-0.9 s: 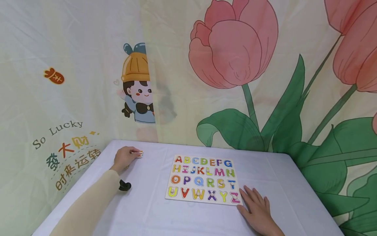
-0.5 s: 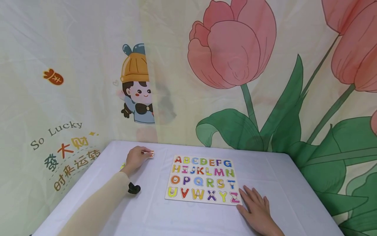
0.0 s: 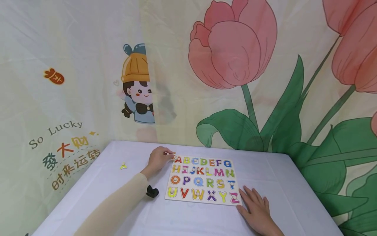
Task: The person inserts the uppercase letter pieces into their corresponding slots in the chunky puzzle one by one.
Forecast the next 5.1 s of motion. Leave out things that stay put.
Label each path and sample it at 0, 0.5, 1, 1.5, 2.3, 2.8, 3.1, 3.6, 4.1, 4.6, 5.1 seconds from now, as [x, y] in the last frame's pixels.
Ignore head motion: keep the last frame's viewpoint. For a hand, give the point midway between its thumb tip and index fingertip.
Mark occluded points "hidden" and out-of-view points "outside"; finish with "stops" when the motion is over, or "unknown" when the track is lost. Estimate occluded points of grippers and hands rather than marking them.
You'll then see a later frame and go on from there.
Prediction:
red-orange letter E piece: [174, 157] [196, 160] [209, 162] [211, 162] stops
left hand: [172, 156] [195, 159] [208, 162] [211, 163] [211, 163] [211, 161] [207, 159] [187, 164] [150, 166] [123, 165] [123, 165]

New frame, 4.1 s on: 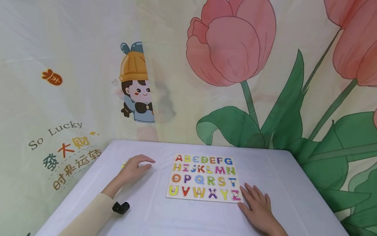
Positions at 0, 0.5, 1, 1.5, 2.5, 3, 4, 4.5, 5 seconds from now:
yellow letter Y piece: [123, 166] [123, 166] [125, 165] [125, 165] [126, 166] [127, 166] [161, 170] [186, 179] [210, 187]
left hand: [151, 165] [124, 164] [124, 164] [123, 164] [122, 166] [123, 166] [158, 171] [184, 180] [211, 188]

